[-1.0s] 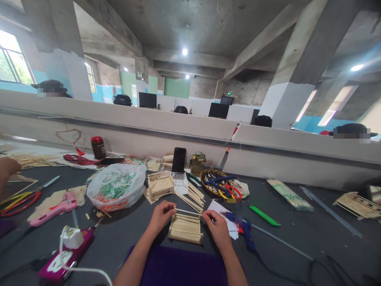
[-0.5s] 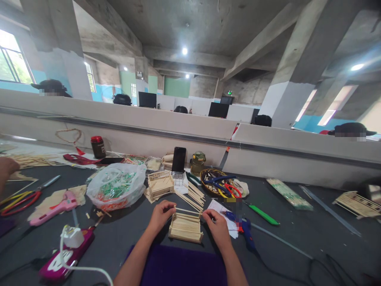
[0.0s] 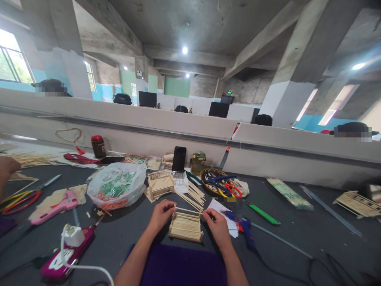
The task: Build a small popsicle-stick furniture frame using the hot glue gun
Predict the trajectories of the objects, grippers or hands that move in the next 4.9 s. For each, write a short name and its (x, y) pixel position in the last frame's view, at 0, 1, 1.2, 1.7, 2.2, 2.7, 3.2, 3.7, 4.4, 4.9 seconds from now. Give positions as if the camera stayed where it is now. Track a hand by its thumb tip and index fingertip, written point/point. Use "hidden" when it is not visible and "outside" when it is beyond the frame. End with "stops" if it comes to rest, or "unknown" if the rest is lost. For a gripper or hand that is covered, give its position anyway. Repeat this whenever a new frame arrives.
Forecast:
right hand: (205, 213)/(203, 216) (203, 213)/(202, 215) (203, 213)/(202, 216) (203, 213)/(202, 215) (202, 213)/(202, 213) (202, 215)/(201, 212) (202, 215)/(201, 211) (202, 215)/(201, 211) stops

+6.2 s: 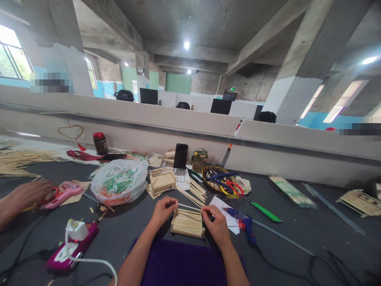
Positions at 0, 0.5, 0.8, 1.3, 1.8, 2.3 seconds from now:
thin wooden stick: (190, 207) (210, 194) (210, 194) (209, 198) (196, 227) outside
left hand: (178, 205)/(178, 203) (178, 202)/(179, 204) (178, 202)/(179, 205) (169, 196)/(171, 193) (195, 236)/(201, 226) outside
right hand: (204, 211)/(202, 212) (219, 205)/(218, 203) (218, 205)/(217, 203) (215, 206)/(214, 204) (203, 235)/(198, 233) outside

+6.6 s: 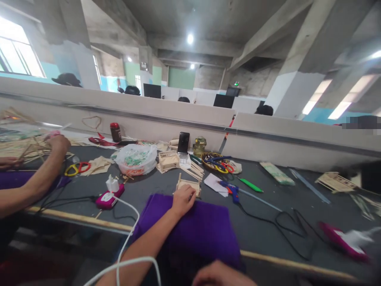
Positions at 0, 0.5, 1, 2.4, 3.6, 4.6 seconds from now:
dark blue-handled cutters: (215, 159) (215, 159) (217, 159) (195, 202) (208, 195) (204, 196)
left hand: (195, 193)/(196, 195) (192, 192)/(193, 194) (191, 190)/(193, 193) (191, 189)/(192, 194) (197, 186)/(197, 189) (192, 185)/(192, 189)

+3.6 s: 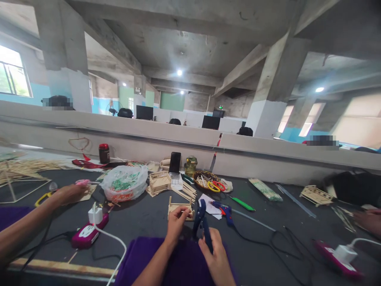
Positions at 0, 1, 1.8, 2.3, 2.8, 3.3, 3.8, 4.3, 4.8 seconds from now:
dark blue-handled cutters: (202, 219) (198, 219) (192, 223) (190, 225) (190, 224) (190, 223) (192, 223) stops
left hand: (190, 210)/(190, 213) (186, 208)/(185, 213) (186, 218)/(183, 217) (186, 220)/(182, 220) (186, 221)/(184, 217) (187, 221)/(183, 217) (187, 223)/(186, 218) (189, 221)/(186, 223) (189, 220)/(185, 223)
right hand: (202, 240)/(202, 232) (204, 234)/(199, 216) (199, 233)/(193, 213) (197, 235)/(191, 216) (196, 236)/(190, 217) (197, 237)/(191, 221) (197, 238)/(195, 234) (198, 236)/(195, 236) (197, 234)/(198, 235)

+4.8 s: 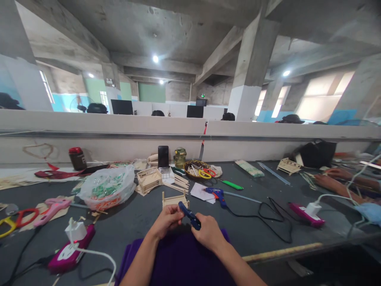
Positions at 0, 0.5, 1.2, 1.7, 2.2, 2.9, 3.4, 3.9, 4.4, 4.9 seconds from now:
thin wooden stick: hidden hidden (183, 211) (165, 182) (163, 174) (164, 176) (162, 178) (165, 177) (161, 169) (162, 170)
dark blue-handled cutters: (190, 215) (189, 212) (193, 213) (206, 187) (190, 167) (198, 170) stops
left hand: (185, 213)/(181, 217) (185, 213)/(182, 216) (184, 211)/(181, 215) (165, 181)/(168, 180) (166, 175)/(165, 173) (166, 176)/(166, 175) (165, 175)/(164, 175) (166, 176)/(165, 178) (163, 168)/(162, 169) (162, 169)/(162, 170)
right hand: (194, 225)/(196, 225) (195, 223)/(197, 225) (197, 221)/(198, 225) (204, 192)/(208, 186) (189, 170)/(193, 166) (207, 197)/(206, 199) (203, 177)/(201, 179) (187, 175)/(185, 176) (186, 192)/(183, 191) (186, 192)/(183, 189)

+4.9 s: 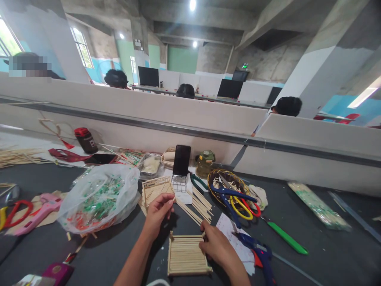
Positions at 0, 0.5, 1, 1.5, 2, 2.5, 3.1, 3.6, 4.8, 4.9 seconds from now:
thin wooden stick: (173, 201) (172, 202) (192, 201) (197, 196) (200, 199) (196, 204) stops
slatted wooden frame with corner posts: (188, 254) (196, 223) (196, 220) stops
left hand: (173, 202)/(174, 198) (173, 202)/(173, 198) (192, 203)/(189, 198) (185, 194)/(187, 194) (186, 202)/(189, 191) (185, 202)/(188, 201) (186, 202)/(189, 201) (186, 203)/(189, 202) (187, 206)/(188, 205) (187, 205)/(188, 205)
right hand: (207, 244)/(201, 233) (212, 217)/(209, 210) (200, 208)/(197, 203) (213, 200)/(210, 202) (216, 202)/(212, 204) (212, 206)/(206, 207) stops

